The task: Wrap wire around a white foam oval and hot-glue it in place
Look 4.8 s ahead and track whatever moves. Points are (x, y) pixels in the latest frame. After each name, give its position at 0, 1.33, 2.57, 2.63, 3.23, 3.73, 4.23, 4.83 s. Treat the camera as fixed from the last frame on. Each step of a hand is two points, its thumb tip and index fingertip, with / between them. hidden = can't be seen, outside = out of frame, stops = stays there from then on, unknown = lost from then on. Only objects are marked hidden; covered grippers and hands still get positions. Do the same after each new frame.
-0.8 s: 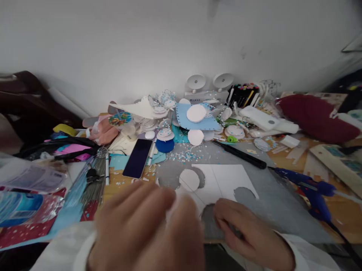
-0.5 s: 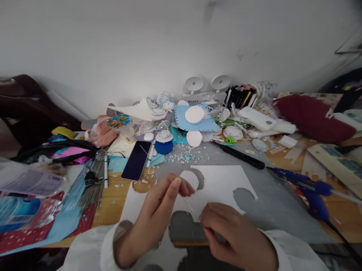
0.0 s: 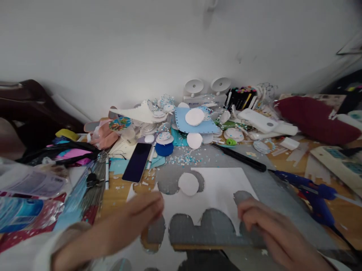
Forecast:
thin silver wire: (201, 207) (202, 232) (201, 226) (200, 225) (197, 224) (197, 223) (197, 223) (202, 224)
right hand: (258, 226)/(250, 235) (201, 233)/(201, 232) (203, 227)/(201, 230) (202, 226)/(201, 228) (200, 226)/(199, 227) (198, 224)/(199, 230) (198, 224)/(200, 229) (201, 226)/(201, 235)

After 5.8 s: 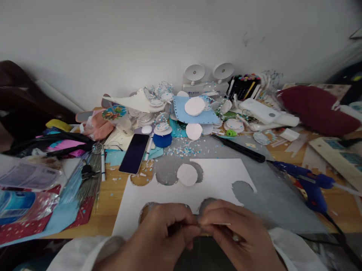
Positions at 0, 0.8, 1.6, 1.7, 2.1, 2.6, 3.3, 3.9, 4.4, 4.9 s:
thin silver wire: (204, 224) (194, 214) (196, 208) (196, 208) (187, 190) (192, 191) (192, 214) (194, 222) (200, 236) (202, 211)
left hand: (195, 225)/(196, 239) (196, 210)/(190, 236) (196, 201)/(196, 227) (192, 200)/(194, 223) (120, 197)/(127, 193) (165, 232)/(181, 216) (183, 218)/(189, 219) (186, 228)/(192, 238) (202, 239)/(199, 248) (194, 228)/(203, 214)
right hand: (206, 222)/(201, 231) (206, 222)/(194, 224) (202, 208)/(201, 215) (204, 205)/(203, 212) (242, 187)/(244, 192) (207, 196)/(210, 203) (203, 214)/(198, 220) (202, 230)/(194, 219) (208, 225)/(203, 231) (210, 209)/(205, 216)

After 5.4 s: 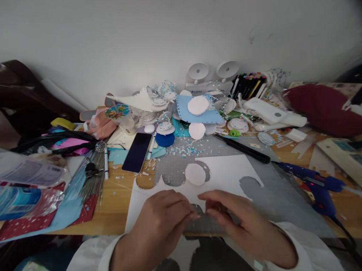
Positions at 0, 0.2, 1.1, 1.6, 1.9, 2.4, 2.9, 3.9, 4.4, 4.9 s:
thin silver wire: (203, 218) (204, 221) (198, 207) (197, 208) (201, 210) (204, 212) (207, 214) (200, 201) (200, 204) (205, 213)
left hand: (194, 214)/(196, 218) (197, 217)/(198, 220) (183, 207)/(193, 192) (188, 207)/(190, 217) (189, 220)/(198, 223) (191, 217)/(201, 213) (193, 222)/(203, 215) (186, 207)/(191, 200) (186, 204)/(196, 201) (188, 217)/(202, 213)
right hand: (209, 212)/(198, 203) (203, 225)/(202, 217) (209, 210)/(207, 215) (212, 210)/(203, 208) (213, 208)/(207, 210) (214, 212)/(207, 213) (209, 213)/(204, 205) (211, 204)/(216, 211) (211, 207)/(212, 213) (214, 212)/(214, 214)

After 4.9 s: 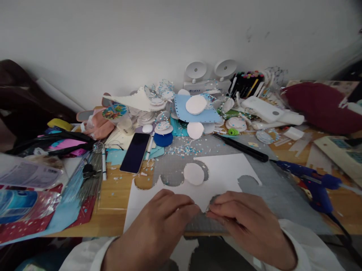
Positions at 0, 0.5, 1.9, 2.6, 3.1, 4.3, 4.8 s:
thin silver wire: (203, 213) (200, 219) (193, 204) (193, 208) (199, 212) (198, 217) (199, 214)
left hand: (186, 218)/(200, 213) (191, 215)/(193, 225) (182, 200)/(175, 218) (184, 201)/(181, 221) (192, 212)/(188, 228) (192, 219)/(180, 241) (192, 217)/(184, 241)
right hand: (212, 213)/(212, 214) (216, 223)/(203, 219) (209, 209)/(199, 211) (206, 215)/(199, 214) (207, 212)/(201, 213) (212, 216)/(203, 222) (212, 214)/(204, 221)

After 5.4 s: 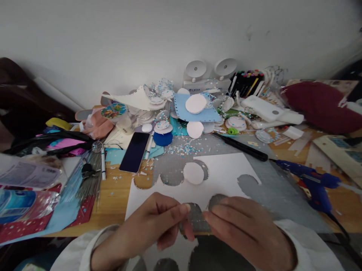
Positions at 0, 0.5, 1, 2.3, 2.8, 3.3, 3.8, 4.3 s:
thin silver wire: (197, 212) (199, 209) (196, 203) (200, 206) (201, 204) (208, 214) (203, 212) (200, 207)
left hand: (190, 204)/(193, 241) (177, 208)/(187, 196) (183, 211)/(188, 210) (188, 222)/(195, 211) (187, 228)/(196, 215) (187, 231)/(196, 223) (190, 228)/(196, 220) (187, 217)/(193, 213)
right hand: (215, 222)/(203, 219) (213, 208)/(209, 212) (215, 207)/(208, 207) (210, 203)/(207, 207) (209, 200)/(206, 204) (211, 215)/(207, 210) (213, 206)/(216, 214) (216, 216)/(210, 213)

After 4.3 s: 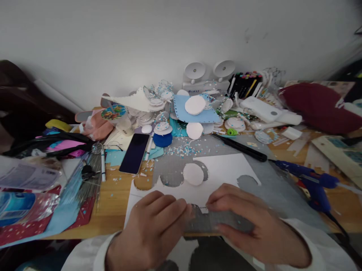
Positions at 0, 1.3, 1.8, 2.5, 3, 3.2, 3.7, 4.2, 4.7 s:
thin silver wire: (200, 208) (201, 206) (201, 207) (202, 205) (194, 197) (194, 196) (197, 209) (197, 204) (203, 207)
left hand: (187, 218)/(192, 213) (181, 212)/(190, 200) (188, 208)/(190, 210) (190, 223)/(197, 212) (181, 196)/(185, 199) (180, 198)/(183, 198) (186, 212)/(190, 215) (184, 207)/(190, 205) (186, 218)/(196, 205)
right hand: (216, 217)/(210, 214) (214, 212)/(214, 215) (213, 206)/(211, 211) (212, 204)/(213, 212) (211, 202)/(203, 202) (207, 202)/(199, 198) (209, 210)/(206, 215) (211, 206)/(209, 211) (210, 208)/(214, 209)

